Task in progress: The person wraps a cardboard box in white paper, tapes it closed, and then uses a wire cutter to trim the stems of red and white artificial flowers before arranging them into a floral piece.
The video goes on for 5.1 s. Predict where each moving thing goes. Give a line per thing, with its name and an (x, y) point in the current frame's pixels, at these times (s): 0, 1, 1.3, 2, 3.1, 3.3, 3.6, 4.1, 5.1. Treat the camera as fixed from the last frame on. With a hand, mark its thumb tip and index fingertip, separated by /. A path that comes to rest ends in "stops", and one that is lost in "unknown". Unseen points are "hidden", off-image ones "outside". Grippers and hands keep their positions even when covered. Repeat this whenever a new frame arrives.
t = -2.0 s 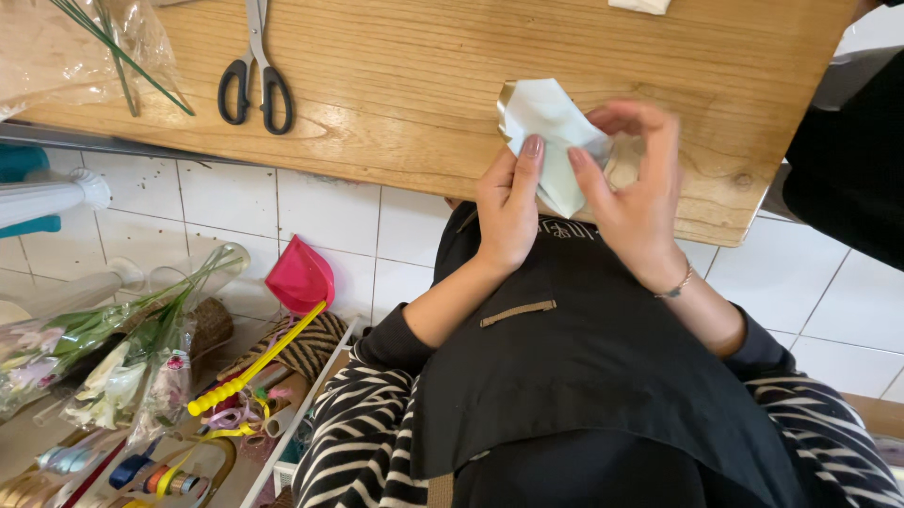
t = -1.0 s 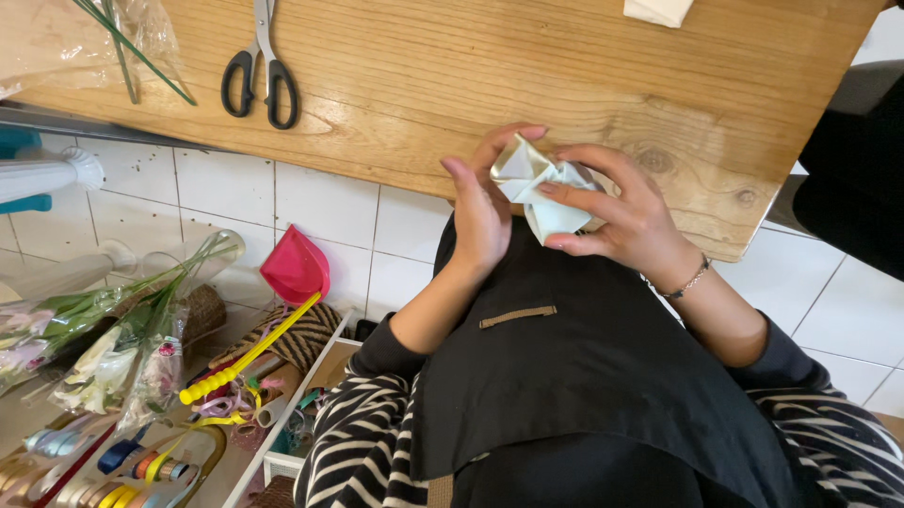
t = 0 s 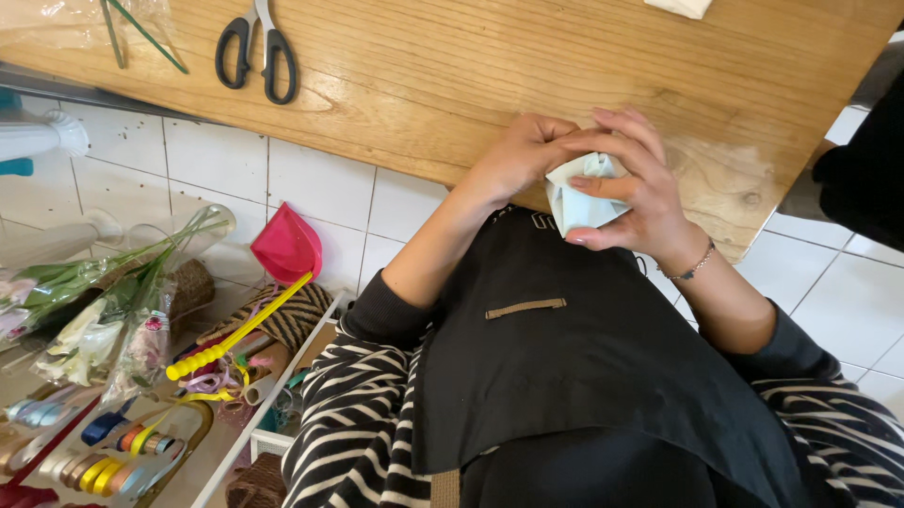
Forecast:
cardboard box wrapped in white paper: (585, 195) (583, 205) (582, 201) (589, 181) (580, 202) (577, 205) (580, 213) (583, 221) (602, 204)
left hand: (596, 142)/(573, 167) (576, 231)/(558, 159) (580, 230)/(559, 165) (557, 215)/(553, 150) (597, 220)/(595, 149) (595, 220)/(590, 156) (590, 225)/(588, 170) (587, 275)/(583, 181) (565, 243)/(616, 176)
right hand: (563, 234)/(568, 179) (550, 245)/(575, 192) (549, 245)/(598, 168) (548, 207)/(612, 167) (611, 202)/(637, 164) (596, 207)/(629, 169) (610, 199)/(631, 183) (658, 224)/(589, 171) (696, 283)/(657, 114)

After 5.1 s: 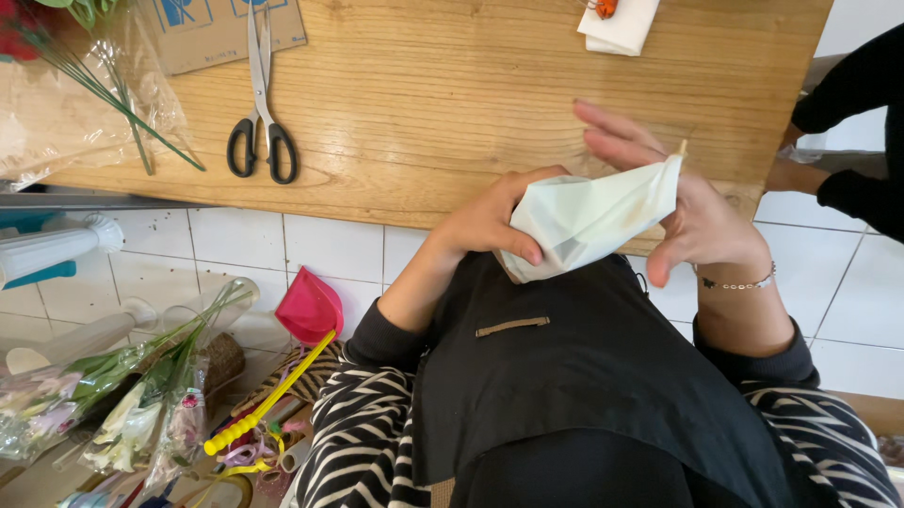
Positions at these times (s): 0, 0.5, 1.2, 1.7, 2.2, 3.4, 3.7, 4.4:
cardboard box wrapped in white paper: (572, 223) (555, 218) (553, 219) (564, 222) (580, 229) (581, 232) (613, 195) (613, 182)
left hand: (542, 264)/(582, 195) (534, 193)/(595, 205) (552, 250)/(582, 201) (558, 280)/(585, 207) (595, 288)/(591, 203) (571, 292)/(567, 197) (581, 245)/(594, 148) (579, 193)/(578, 139)
right hand: (656, 283)/(590, 140) (597, 177)/(605, 170) (584, 187)/(610, 170) (580, 203)/(625, 155) (599, 195)/(624, 187) (582, 314)/(600, 202) (567, 237)/(651, 164) (643, 206)/(678, 119)

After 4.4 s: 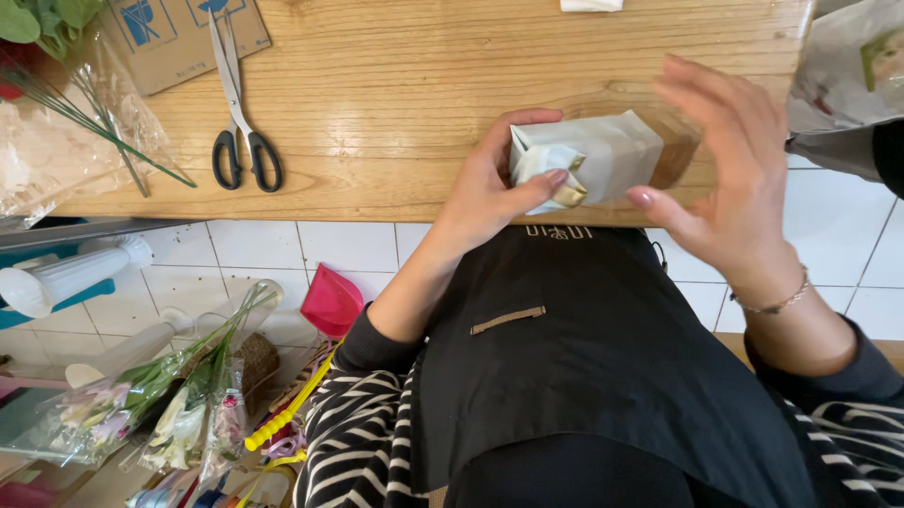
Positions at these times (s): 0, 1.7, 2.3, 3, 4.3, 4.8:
cardboard box wrapped in white paper: (599, 159) (740, 128) (746, 90) (763, 107) (663, 302) (753, 323)
strip of clear tape: hidden hidden hidden outside (686, 125) (747, 188)
left hand: (563, 176)/(557, 117) outside (694, 126)/(686, 149) outside outside unknown
right hand: (626, 187)/(658, 85) (729, 130)/(720, 106) (726, 78)/(718, 102) (744, 100)/(718, 92) (660, 328)/(660, 265) (724, 356)/(761, 275)

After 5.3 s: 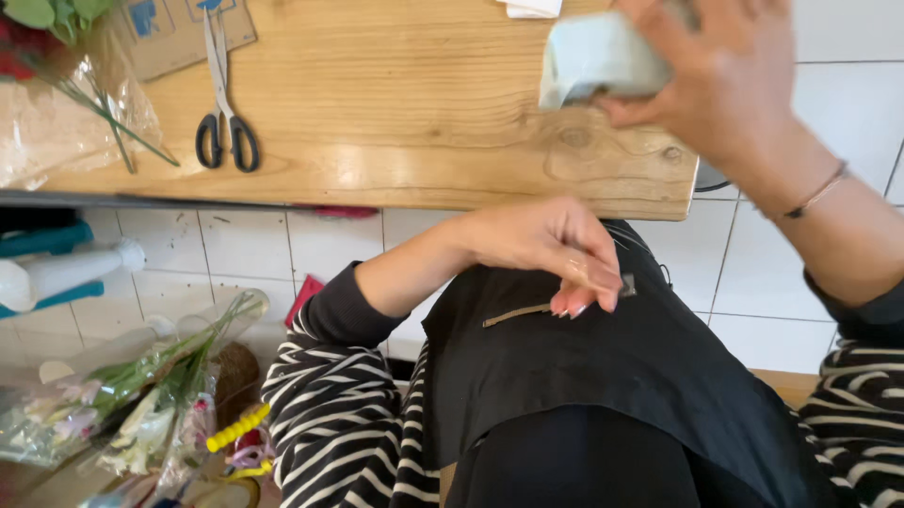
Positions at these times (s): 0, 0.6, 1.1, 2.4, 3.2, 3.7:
cardboard box wrapped in white paper: (614, 59) (482, 247) (470, 271) (422, 275) (356, 164) (139, 117)
strip of clear tape: (619, 240) (555, 232) (516, 228) (479, 215) hidden hidden
left hand: (606, 286)/(610, 305) (351, 105)/(410, 104) (502, 207)/(533, 209) (461, 179)/(467, 182) (427, 220)/(425, 161) (355, 157)/(281, 100)
right hand: (591, 91)/outside (543, 273)/(531, 209) (544, 287)/(535, 230) (554, 286)/(529, 222) (507, 155)/(502, 159) (306, 178)/(272, 88)

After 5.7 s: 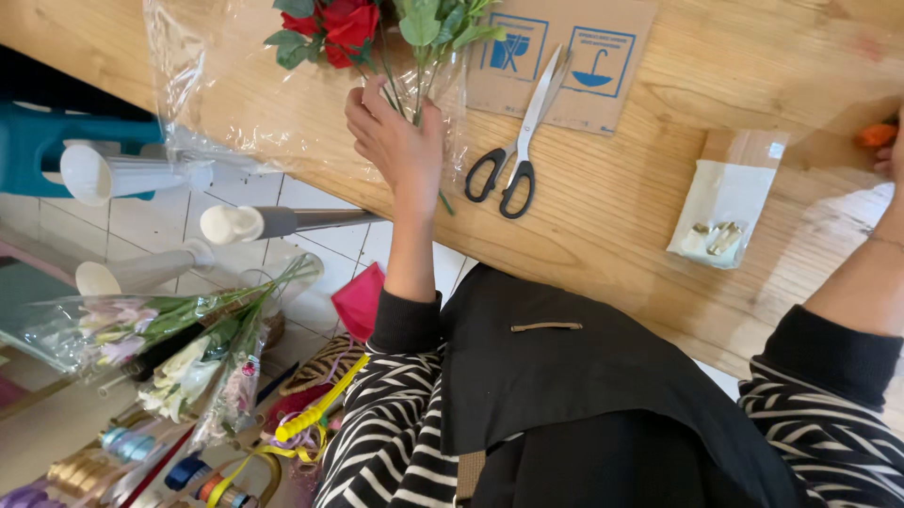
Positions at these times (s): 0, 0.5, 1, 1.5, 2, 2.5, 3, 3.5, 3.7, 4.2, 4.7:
orange and black wire cutter: (880, 135) (838, 127) (773, 113) (665, 91) (555, 114) (690, 91) (743, 81) (732, 87) (722, 90) (715, 96) (715, 73)
bunch of red artificial roses: (339, 31) (339, 31) (339, 31) (349, 29) (341, 18) (303, 33) (497, 9) (603, 25) (655, 3) outside outside
bunch of white artificial flowers with green leaves: (441, 28) (435, 34) (488, 24) outside stops
left hand: (427, 107)/(392, 80) (414, 102)/(407, 97) (471, 101)/(481, 83) (396, 107)/(353, 93) (393, 105)/(412, 89) (399, 130)/(420, 114) (513, 131)/(553, 124) (584, 158)/(603, 161) (606, 166)/(630, 173) (672, 160)/(686, 156) (751, 149)/(737, 44)

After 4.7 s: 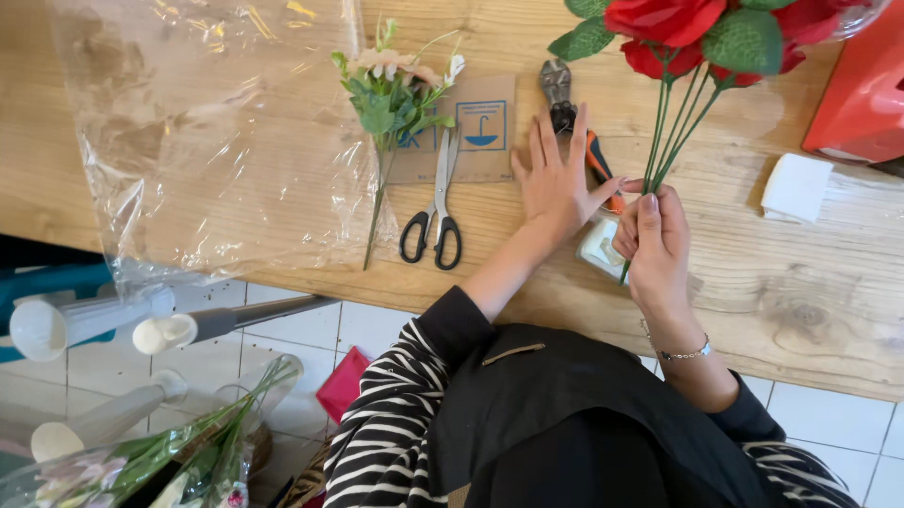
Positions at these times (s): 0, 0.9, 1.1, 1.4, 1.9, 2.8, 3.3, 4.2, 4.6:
bunch of red artificial roses: (695, 49) (706, 96) (680, 94) (683, 103) (676, 124) (624, 120) (603, 131) (600, 126) (609, 127)
left hand: (621, 177)/(577, 103) (627, 180)/(629, 168) (615, 172)/(621, 166) (603, 160)/(611, 160) (590, 168)/(590, 155) (626, 186)/(611, 176) (589, 168)/(586, 155) (588, 167)/(590, 160) (602, 174)/(609, 175)
right hand: (652, 193)/(629, 183) (670, 201)/(657, 196) (658, 204)/(650, 202) (651, 212)/(649, 205) (664, 215)/(651, 219) (644, 227)/(611, 223) (603, 234)/(594, 227) (601, 233)/(593, 230) (611, 219)/(602, 216)

